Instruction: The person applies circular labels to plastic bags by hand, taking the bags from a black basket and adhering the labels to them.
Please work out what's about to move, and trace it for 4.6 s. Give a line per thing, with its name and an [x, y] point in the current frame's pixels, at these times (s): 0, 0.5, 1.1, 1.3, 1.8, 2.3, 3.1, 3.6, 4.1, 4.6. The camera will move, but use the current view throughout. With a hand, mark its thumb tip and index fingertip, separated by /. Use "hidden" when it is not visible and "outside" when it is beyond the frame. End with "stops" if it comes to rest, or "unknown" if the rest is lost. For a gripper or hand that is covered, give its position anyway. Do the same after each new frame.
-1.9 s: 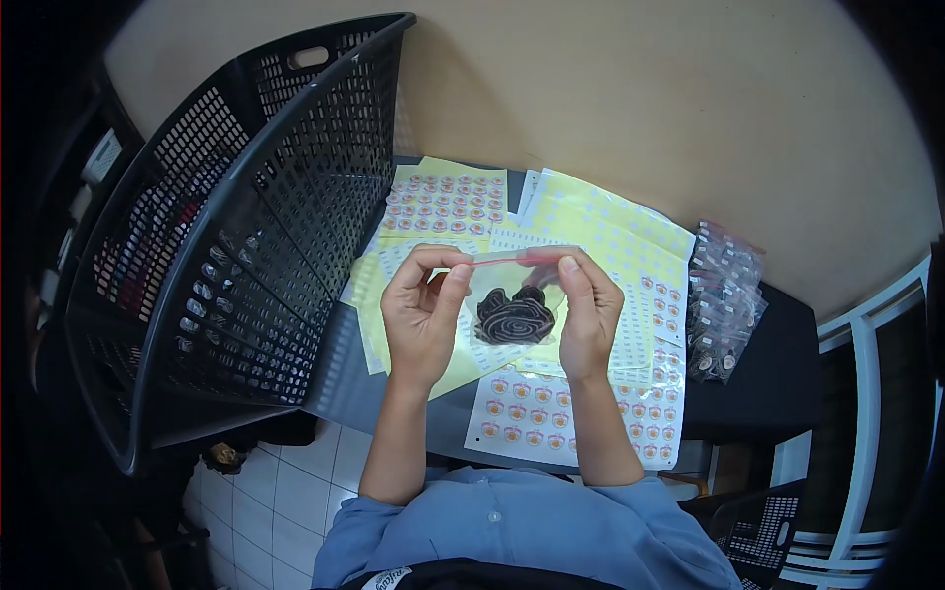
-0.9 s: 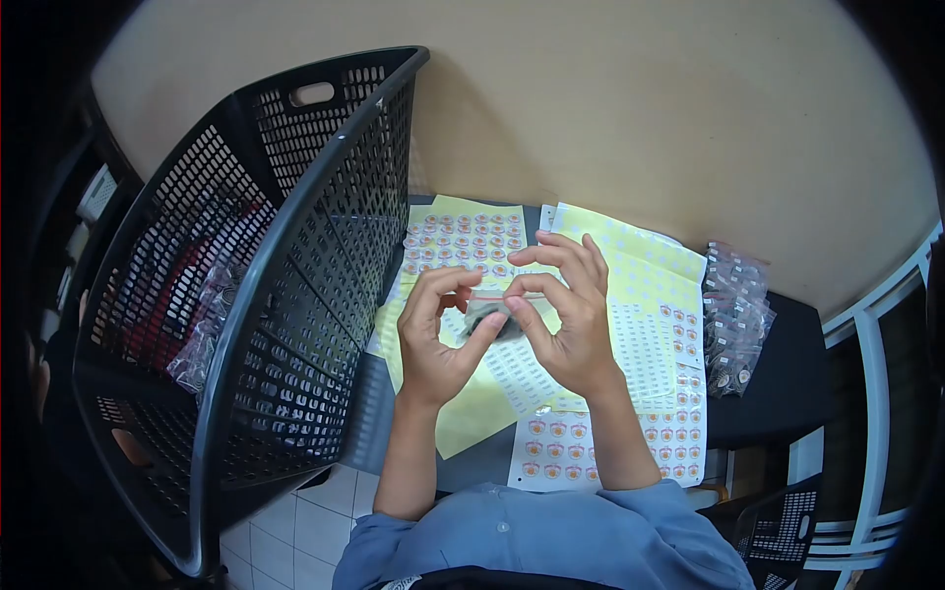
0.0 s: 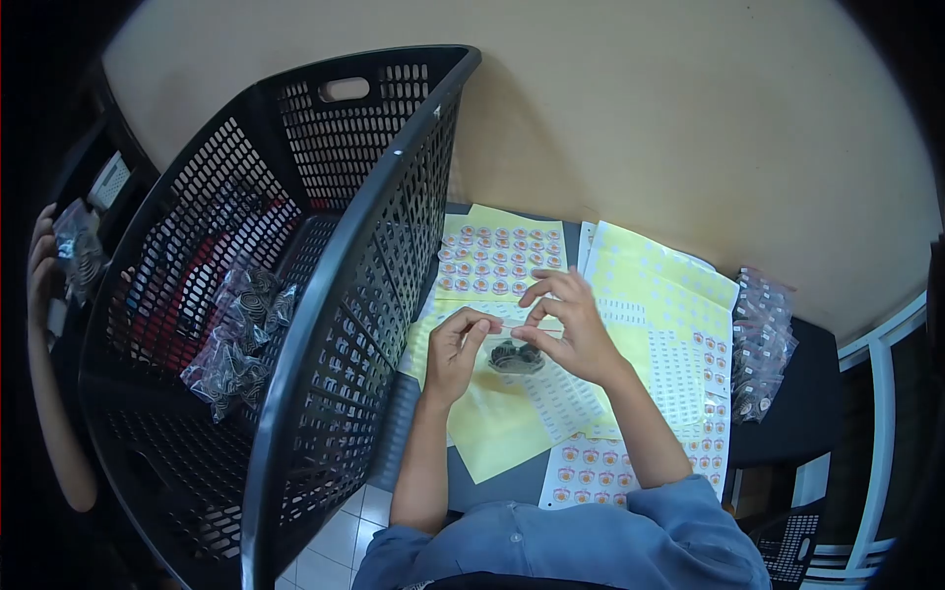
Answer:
clear zip bag with dark striped coiled item: [514, 350] [477, 353] [451, 351] [450, 354] [449, 353] [449, 354] [488, 351] [546, 365] [552, 362] [568, 355]
round pink and orange logo sticker: hidden hidden hidden hidden [472, 220] [467, 213] [554, 274] [592, 339] [607, 388] [587, 392]
left hand: [485, 321]/[496, 325] [473, 307]/[471, 286] [469, 322]/[468, 288] [469, 324]/[467, 289] [471, 328]/[465, 289] [471, 328]/[464, 289] [484, 310]/[465, 262] [517, 318]/[497, 274] [553, 380]/[514, 318] [577, 400]/[577, 390]
right hand: [519, 337]/[536, 330] [483, 236]/[485, 226] [475, 239]/[468, 233] [474, 235]/[470, 230] [471, 217]/[473, 217] [476, 208]/[475, 205] [565, 271]/[543, 280] [611, 337]/[575, 328] [617, 389]/[629, 391] [587, 401]/[596, 408]

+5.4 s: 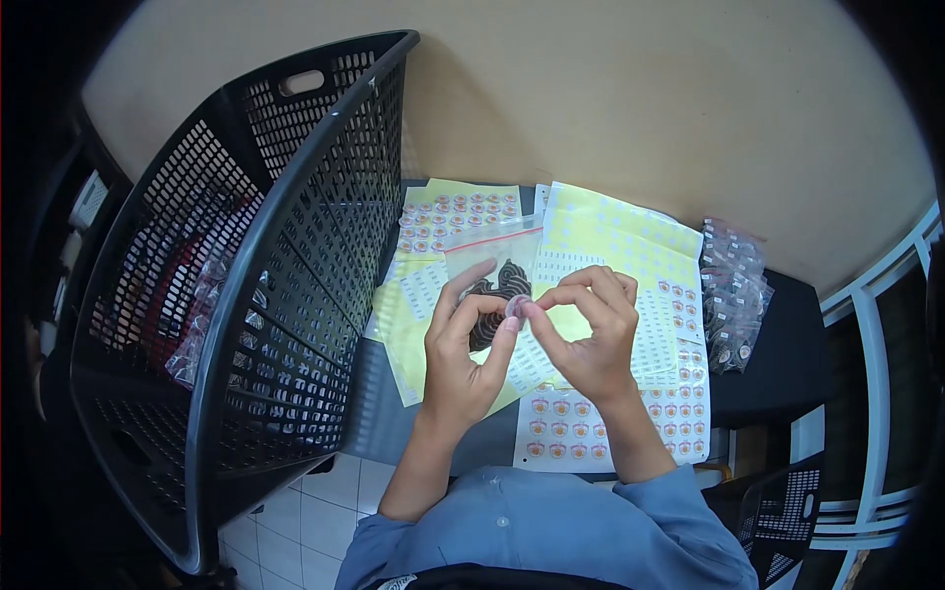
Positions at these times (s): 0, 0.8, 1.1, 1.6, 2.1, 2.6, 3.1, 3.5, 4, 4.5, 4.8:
clear zip bag with dark striped coiled item: [498, 283] [490, 275] [489, 273] [492, 274] [500, 280] [554, 290] [605, 296] [451, 255] [437, 264] stops
round pink and orange logo sticker: [518, 308] [514, 296] [513, 292] [510, 291] [514, 305] [567, 312] [612, 315] [458, 265] [445, 276] stops
left hand: [511, 322]/[508, 309] [514, 319]/[495, 265] [514, 317]/[495, 261] [514, 317]/[499, 264] [505, 307]/[496, 278] [563, 316]/[557, 279] [609, 320]/[593, 268] [464, 274]/[440, 235] [452, 280]/[430, 257] stops
right hand: [537, 310]/[550, 309] [521, 300]/[535, 303] [519, 296]/[533, 300] [518, 293]/[532, 301] [525, 308]/[552, 327] [577, 313]/[605, 319] [626, 330]/[655, 322] [577, 342]/[589, 323] [468, 348]/[481, 321] [466, 345]/[475, 327] [470, 344]/[475, 332]

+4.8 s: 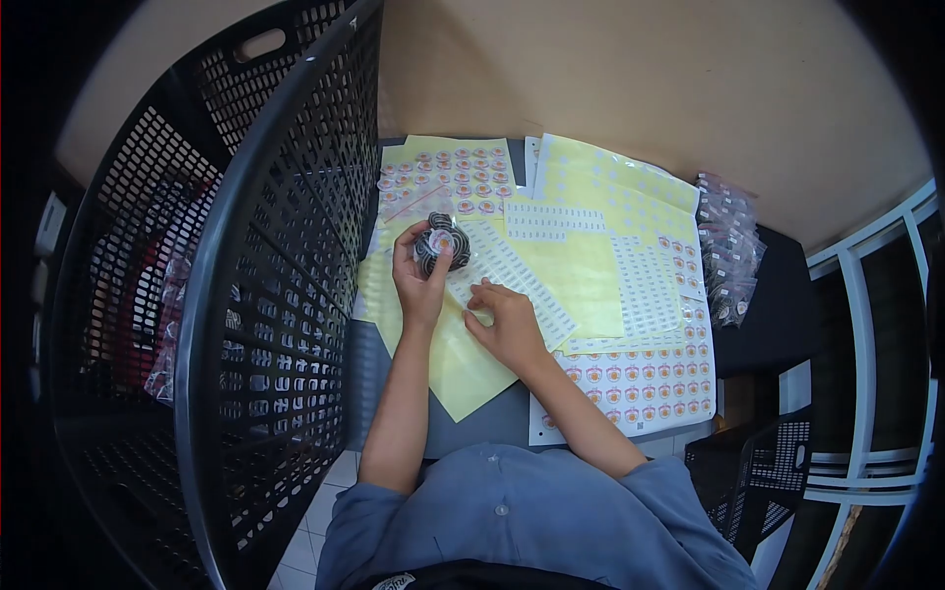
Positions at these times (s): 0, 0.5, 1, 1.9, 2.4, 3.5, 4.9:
clear zip bag with dark striped coiled item: [434, 236] [448, 241] [468, 250] [479, 241] [483, 240] [488, 252] [504, 268]
round pink and orange logo sticker: [442, 243] [459, 252] [482, 262] hidden hidden [497, 271] hidden
small white printed label: [475, 291] [465, 248] [503, 248] [458, 250] [463, 247] [462, 248] [478, 254]
left hand: [450, 248]/[423, 223] [456, 253]/[421, 215] [463, 253]/[452, 232] [474, 261]/[468, 228] [473, 261]/[468, 227] [480, 261]/[473, 228] [494, 269]/[495, 244]
right hand: [473, 316]/[476, 303] [481, 286]/[482, 280] [498, 263]/[501, 260] [461, 268]/[465, 261] [460, 262]/[468, 259] [475, 258]/[484, 235] [492, 256]/[498, 253]

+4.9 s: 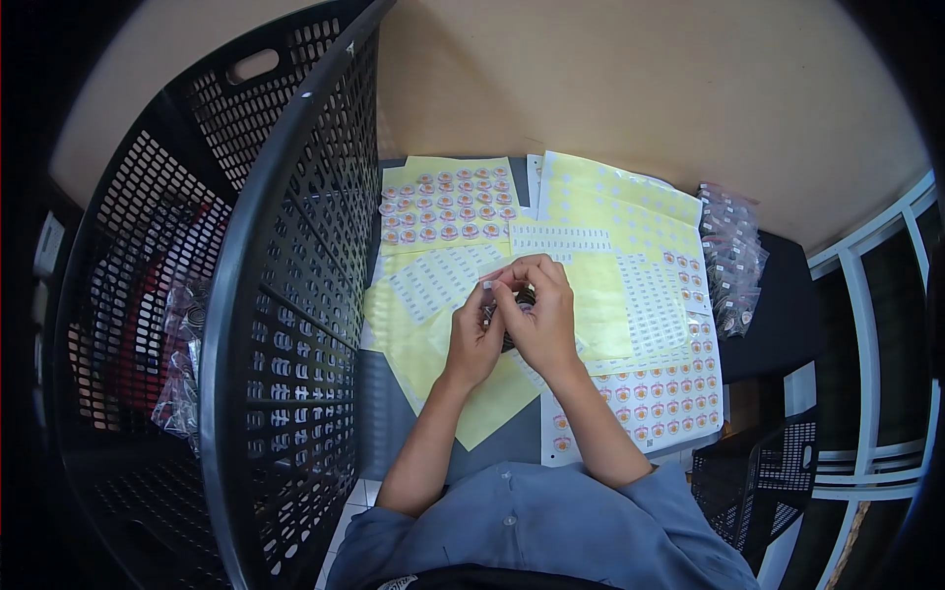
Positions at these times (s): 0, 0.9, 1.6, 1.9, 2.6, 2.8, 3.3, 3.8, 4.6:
clear zip bag with dark striped coiled item: [514, 298] [514, 298] [526, 312] [554, 321] [704, 349] [726, 342] [749, 340] [746, 279] [759, 265]
round pink and orange logo sticker: hidden hidden [528, 329] [567, 342] [731, 367] [755, 361] [769, 354] [752, 289] hidden
small white printed label: [487, 285] [489, 285] [521, 291] [537, 294] [727, 325] [750, 322] [768, 320] [751, 265] hidden
left hand: [504, 299]/[504, 273] [505, 301]/[504, 273] [514, 306]/[512, 265] [554, 321]/[556, 268] [733, 345]/[737, 312] [762, 355]/[765, 308] [761, 359]/[757, 299] [515, 326]/[456, 315] [454, 404]/[434, 397]
right hand: [502, 288]/[507, 285] [501, 288]/[506, 286] [512, 283]/[548, 256] [549, 294]/[586, 250] [753, 341]/[764, 320] [757, 360]/[769, 332] [768, 360]/[771, 348] [753, 294]/[755, 291] [787, 236]/[794, 232]

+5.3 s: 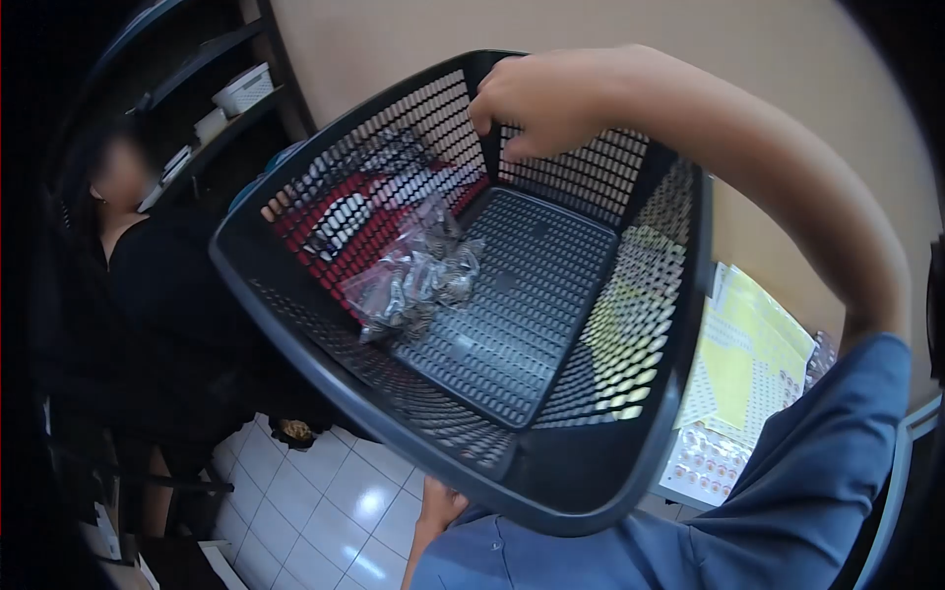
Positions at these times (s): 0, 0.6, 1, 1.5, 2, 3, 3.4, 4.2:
clear zip bag with dark striped coiled item: hidden [437, 266] [450, 274] outside [734, 414] [747, 431] [784, 381] [794, 351]
left hand: [467, 470]/[460, 455] [415, 500]/[399, 491] [414, 453]/[400, 439] [460, 469]/[455, 453] [655, 449]/[655, 419] [747, 404]/[746, 403] [784, 364]/[786, 356] [795, 339]/[796, 302]
right hand: [520, 151]/[498, 127] [442, 272]/[443, 257] [449, 274]/[452, 268] outside [749, 414]/[747, 413] [760, 412]/[756, 408] [798, 364]/[796, 360] [797, 342]/[800, 340]

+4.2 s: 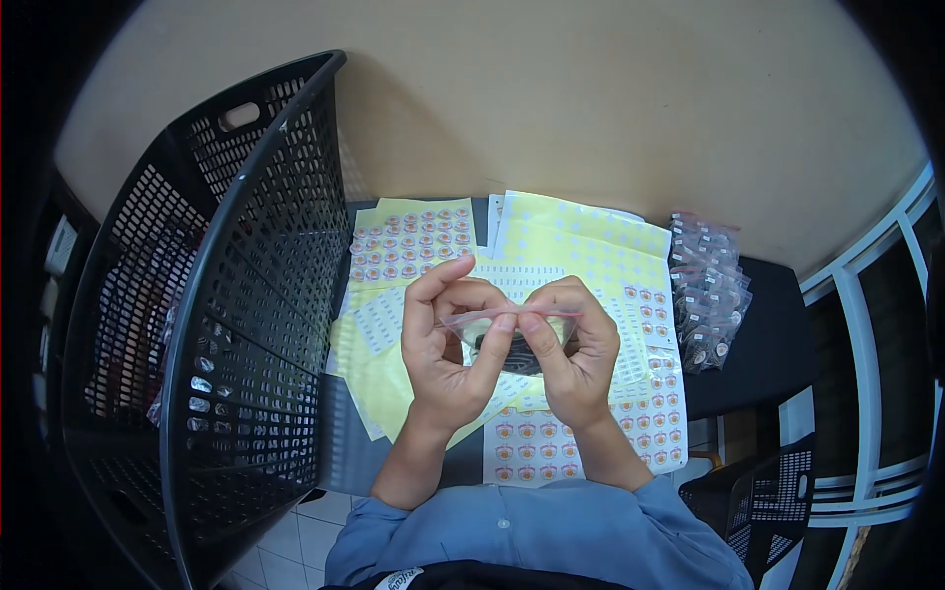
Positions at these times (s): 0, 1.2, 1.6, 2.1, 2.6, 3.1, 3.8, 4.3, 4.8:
clear zip bag with dark striped coiled item: [511, 342] [530, 357] [364, 307] [383, 311] [383, 307] [384, 309] [385, 307] [435, 329] [454, 346]
small white printed label: hidden hidden hidden hidden hidden [424, 351] [431, 347] [459, 334] [493, 344]
left hand: [510, 318]/[468, 263] [426, 354]/[384, 280] [345, 319]/[368, 302] [366, 316]/[383, 305] [367, 315]/[383, 304] [368, 315]/[383, 304] [371, 316]/[381, 303] [435, 340]/[424, 319] [449, 351]/[435, 324]
right hand: [520, 318]/[529, 310] [569, 319]/[547, 318] [452, 336]/[457, 299] [416, 378]/[426, 340] [418, 371]/[425, 354] [416, 376]/[425, 359] [433, 350]/[436, 346] [467, 341]/[468, 342] [497, 349]/[503, 347]

